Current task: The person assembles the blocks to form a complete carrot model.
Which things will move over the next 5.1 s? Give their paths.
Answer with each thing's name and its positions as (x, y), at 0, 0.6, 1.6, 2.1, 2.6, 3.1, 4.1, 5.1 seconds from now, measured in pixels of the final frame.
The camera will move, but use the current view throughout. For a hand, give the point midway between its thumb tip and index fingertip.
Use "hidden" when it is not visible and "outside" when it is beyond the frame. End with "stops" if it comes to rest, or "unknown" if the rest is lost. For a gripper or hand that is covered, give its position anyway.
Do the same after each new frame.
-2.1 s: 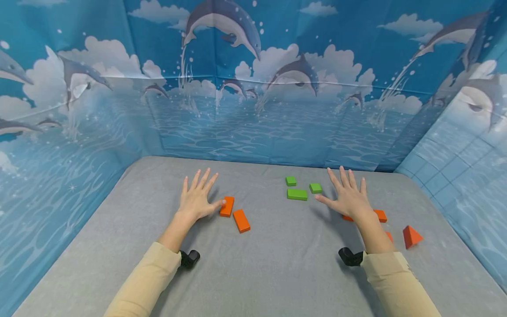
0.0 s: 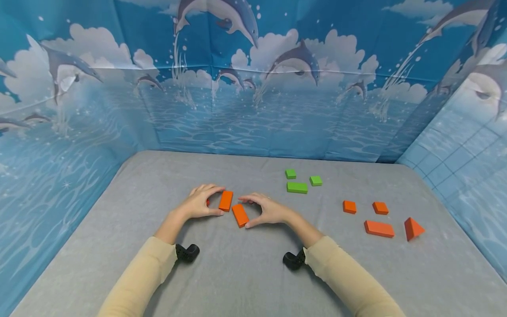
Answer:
orange rectangular block: (241, 215) (245, 211) (280, 204) stops
orange rectangular block: (226, 201) (226, 201) (226, 200) (241, 197) (267, 202) stops
left hand: (233, 200) (233, 200) (234, 201) (248, 197) (273, 202) (277, 204) (262, 196) (206, 203)
right hand: (250, 212) (255, 210) (290, 204) stops

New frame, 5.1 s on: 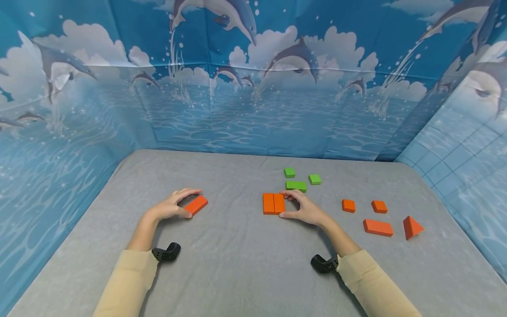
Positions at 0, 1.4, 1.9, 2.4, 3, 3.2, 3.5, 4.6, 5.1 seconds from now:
red-orange rectangular block: (196, 205) (241, 197) (257, 201) stops
small orange square block: (349, 205) (349, 205) (349, 205) (349, 205) (349, 205) (349, 205) (349, 205) (347, 204) (302, 202)
left hand: (204, 203) (249, 197) (265, 202) (266, 203) (264, 199) stops
right hand: (289, 204) (289, 204) (289, 204) (290, 203) (289, 203) (290, 202) (307, 191) (356, 203) (312, 205)

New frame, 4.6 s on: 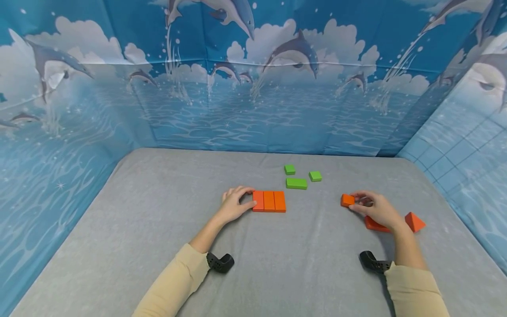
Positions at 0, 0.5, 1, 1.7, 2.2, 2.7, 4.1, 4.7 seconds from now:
small orange square block: (348, 201) (302, 200) (268, 214) (265, 215) stops
small orange square block: (381, 202) (381, 202) (381, 202) (381, 202) (381, 202) (381, 202) (381, 202) (369, 195)
right hand: (357, 200) (313, 202) (279, 215) (275, 216) (275, 217) (287, 203) (390, 202) (378, 197)

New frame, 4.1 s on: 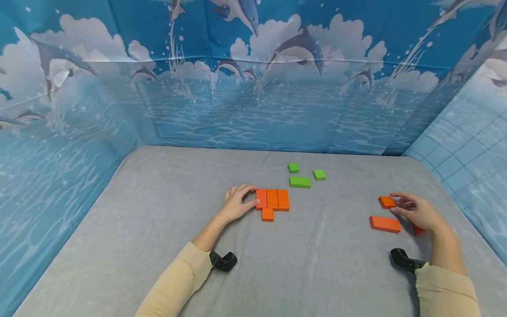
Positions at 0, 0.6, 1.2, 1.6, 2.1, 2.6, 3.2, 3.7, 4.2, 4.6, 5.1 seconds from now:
small orange square block: (387, 202) (375, 195) (314, 198) (286, 209) (280, 213) stops
right hand: (396, 202) (384, 196) (324, 199) (296, 211) (290, 215) (289, 215) (295, 209) (354, 199) (395, 212) (402, 224) (399, 228)

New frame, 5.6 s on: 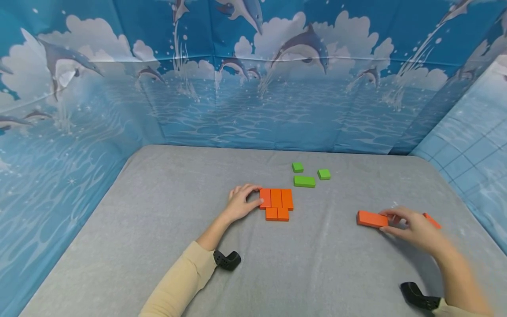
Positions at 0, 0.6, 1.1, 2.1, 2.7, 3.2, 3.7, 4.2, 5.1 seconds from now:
red-orange rectangular block: (372, 219) (312, 220) (281, 225) (279, 225) stops
right hand: (388, 223) (327, 222) (297, 226) (292, 227) (292, 226) (344, 202) (415, 209) (441, 226) (428, 226)

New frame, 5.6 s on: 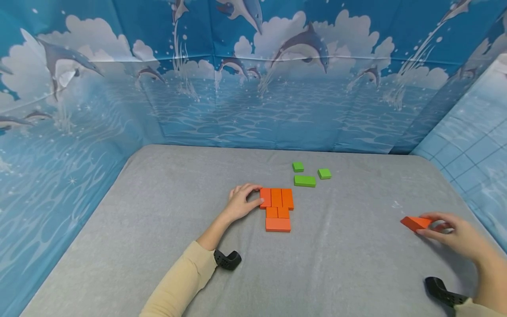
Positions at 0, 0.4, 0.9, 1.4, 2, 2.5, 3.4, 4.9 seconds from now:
orange triangular block: (416, 224) (371, 209) (304, 218) (280, 230) stops
right hand: (425, 225) (381, 211) (315, 221) (290, 233) (285, 236) (286, 235) (286, 235) (320, 181)

